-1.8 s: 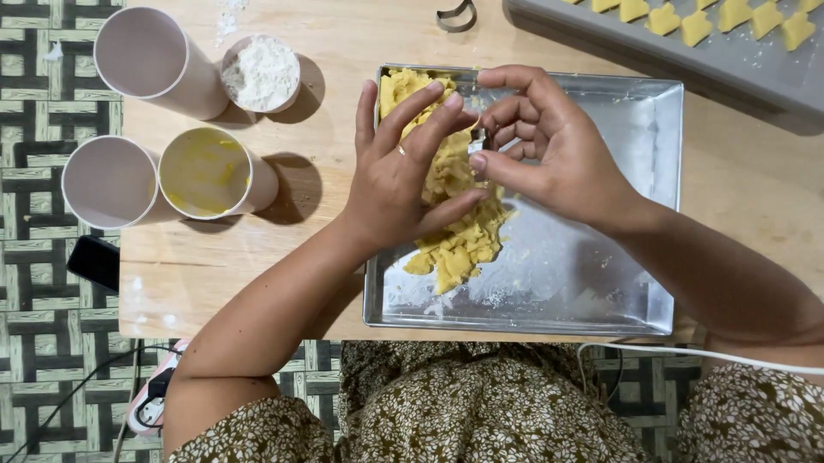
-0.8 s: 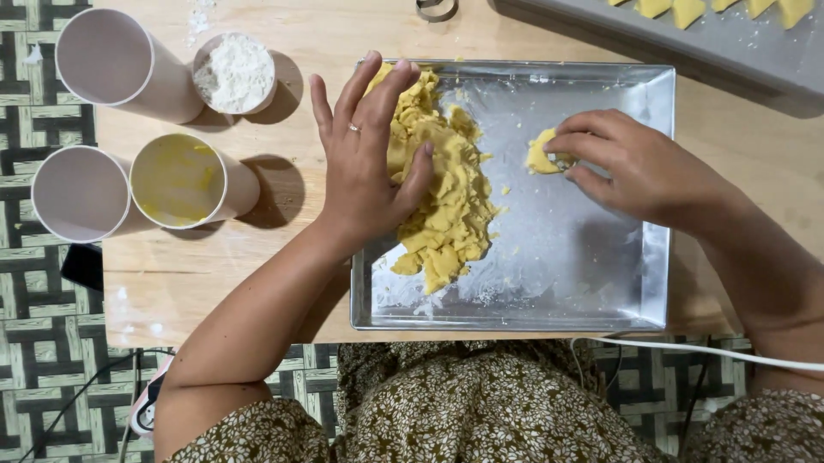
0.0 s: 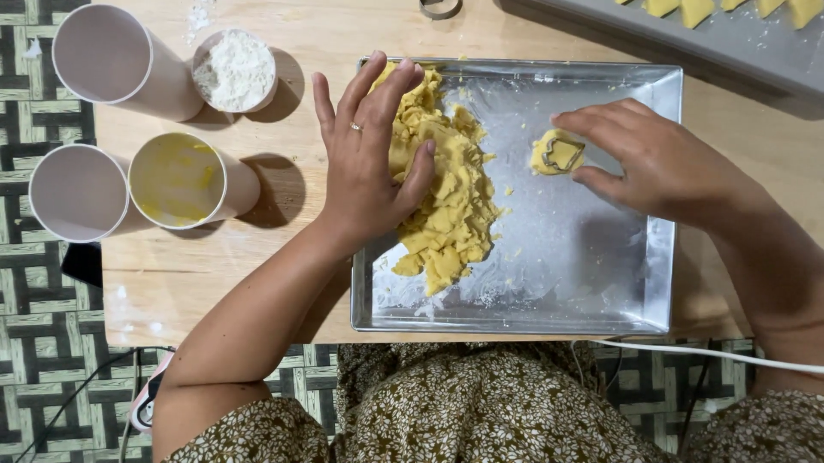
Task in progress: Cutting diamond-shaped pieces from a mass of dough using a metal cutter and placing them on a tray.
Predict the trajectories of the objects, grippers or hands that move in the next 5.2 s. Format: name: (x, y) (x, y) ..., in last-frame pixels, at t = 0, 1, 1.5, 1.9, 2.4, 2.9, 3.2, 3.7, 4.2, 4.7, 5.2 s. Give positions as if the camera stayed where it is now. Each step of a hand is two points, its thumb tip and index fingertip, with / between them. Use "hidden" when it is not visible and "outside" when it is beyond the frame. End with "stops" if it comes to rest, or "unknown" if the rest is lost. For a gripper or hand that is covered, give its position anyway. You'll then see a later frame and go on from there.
right hand: (578, 176)/(556, 122) (565, 170)/(544, 129) (561, 169)/(536, 130) (561, 169)/(536, 130) (566, 188)/(563, 117) (571, 177)/(561, 116) (581, 168)/(560, 117) (599, 145)/(566, 130) (577, 140)/(556, 132) (572, 120)/(540, 115) (560, 132)/(534, 115)

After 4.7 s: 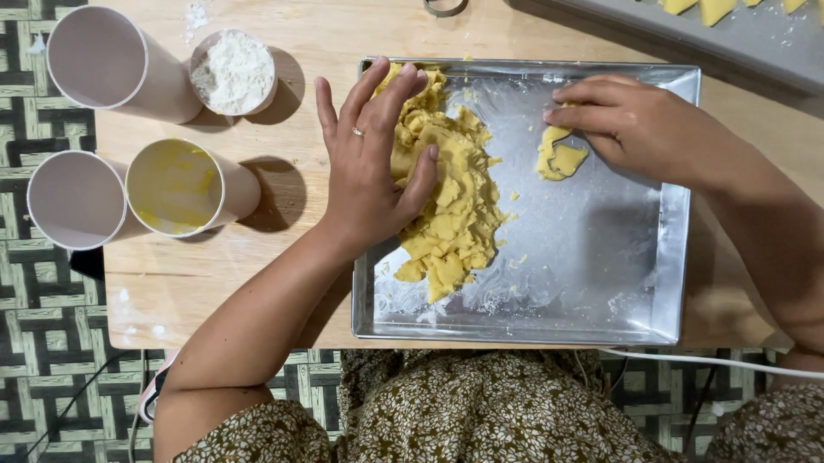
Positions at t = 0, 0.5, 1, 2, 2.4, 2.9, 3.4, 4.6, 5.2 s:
yellow dough scraps: (550, 139) (547, 139) (535, 169) (535, 219) (535, 219) (535, 219) (535, 219) (470, 183) hidden
left hand: (430, 145)/(411, 80) (430, 144)/(412, 80) (431, 144)/(410, 80) (433, 145)/(412, 80) (431, 145)/(412, 79) (431, 145)/(413, 80) (433, 143)/(413, 80) (364, 104)/(336, 35) (375, 106)/(343, 39)
right hand: (582, 123)/(549, 117) (570, 136)/(542, 118) (560, 164)/(520, 149) (585, 170)/(528, 156) (572, 197)/(527, 183) (620, 199)/(576, 193) (605, 215)/(583, 195) (474, 192)/(453, 169) (500, 205)/(464, 191)

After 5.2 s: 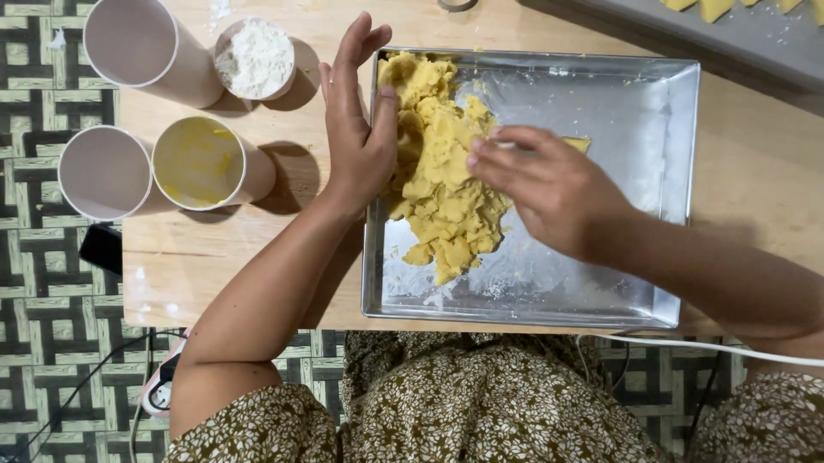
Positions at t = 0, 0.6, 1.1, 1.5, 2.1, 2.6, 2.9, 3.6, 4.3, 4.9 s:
diamond-shaped metal cutter: (577, 145) (577, 145) (570, 153) (567, 158) (560, 179) (586, 192) (605, 172) (551, 165) (553, 194) (555, 193)
small yellow dough piece: (577, 145) (577, 145) (570, 153) (568, 158) (564, 180) (584, 200) (596, 176) (558, 166) (555, 195) (556, 195)
left hand: (390, 89)/(364, 21) (389, 88)/(367, 21) (393, 88)/(371, 22) (392, 90)/(371, 25) (392, 89)/(370, 23) (395, 81)/(370, 18) (562, 218)/(573, 126) (564, 193)/(589, 130) (582, 212)/(597, 158) (580, 213)/(596, 152)
right hand: (507, 187)/(474, 171) (512, 193)/(451, 160) (585, 175)/(560, 130) (575, 174)/(551, 137) (563, 195)/(549, 159) (607, 207)/(583, 144) (628, 177)/(595, 118) (605, 160)/(579, 106) (562, 192)/(558, 128) (562, 191)/(555, 131)

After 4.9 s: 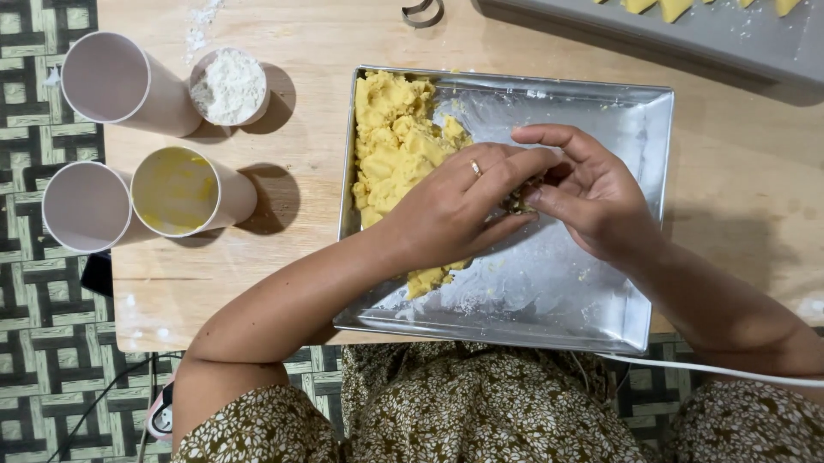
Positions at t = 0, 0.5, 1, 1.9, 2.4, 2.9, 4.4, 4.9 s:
diamond-shaped metal cutter: (519, 199) (517, 201) (523, 208) (536, 221) (420, 185) (409, 167) (415, 167) (368, 125)
small yellow dough piece: (520, 201) hidden hidden (542, 162) (765, 1) (711, 17) (698, 21) (698, 21)
left hand: (543, 218)/(549, 158) (546, 213)/(549, 158) (548, 212)/(560, 166) (554, 226)/(560, 194) (442, 202)/(403, 146) (429, 186)/(390, 131) (435, 184)/(399, 127) (393, 139)/(338, 75)
right hand: (527, 197)/(516, 138) (528, 196)/(514, 139) (525, 194)/(512, 143) (550, 183)/(532, 130) outside (710, 21)/outside (744, 16)/(740, 18) (496, 193)/(464, 129)

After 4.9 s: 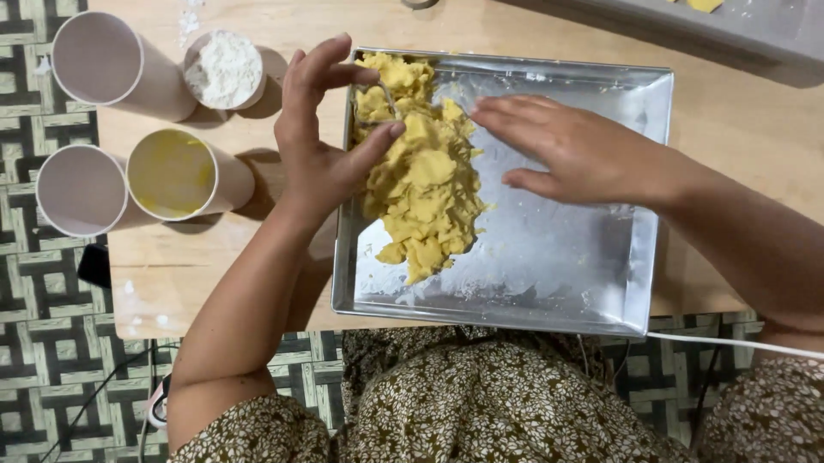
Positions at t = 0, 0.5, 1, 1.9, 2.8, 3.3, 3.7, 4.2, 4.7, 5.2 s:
small yellow dough lump: hidden hidden (477, 152) (478, 137) (540, 169) (539, 172) (547, 171) (547, 171) (542, 173) (549, 175)
left hand: (400, 121)/(345, 51) (403, 124)/(352, 54) (410, 128)/(360, 59) (409, 129)/(355, 58) (413, 129)/(363, 60) stops
right hand: (503, 179)/(471, 113) (473, 183)/(443, 121) (478, 161)/(472, 137) (471, 154)/(470, 137) (563, 199)/(538, 157) (572, 185)/(547, 160) (591, 172)/(563, 151) (579, 172)/(588, 170) (562, 194)/(536, 163) (586, 194)/(553, 177)

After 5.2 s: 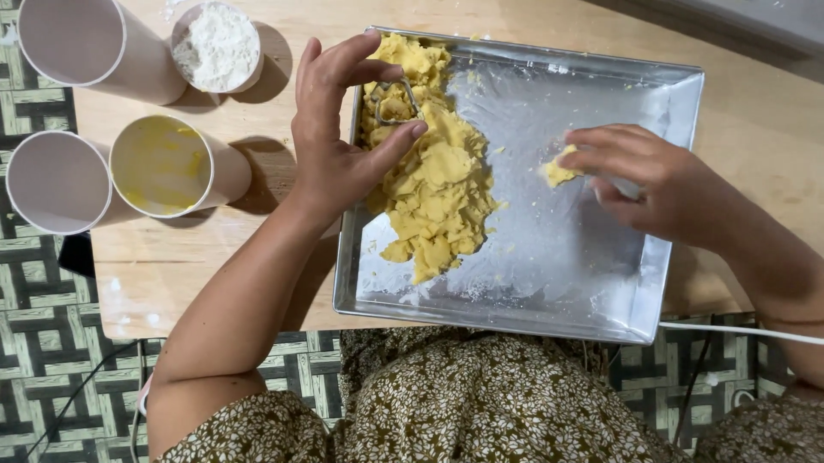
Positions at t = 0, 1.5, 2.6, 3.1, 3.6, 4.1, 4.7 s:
small yellow dough lump: (560, 167) hidden (578, 161) (562, 165) stops
right hand: (598, 188)/(565, 169) (464, 183)/(454, 166) (608, 180)/(611, 132) (575, 218)/(567, 153) (562, 245)/(562, 162) (575, 216)/(584, 134) (561, 236)/(568, 150)

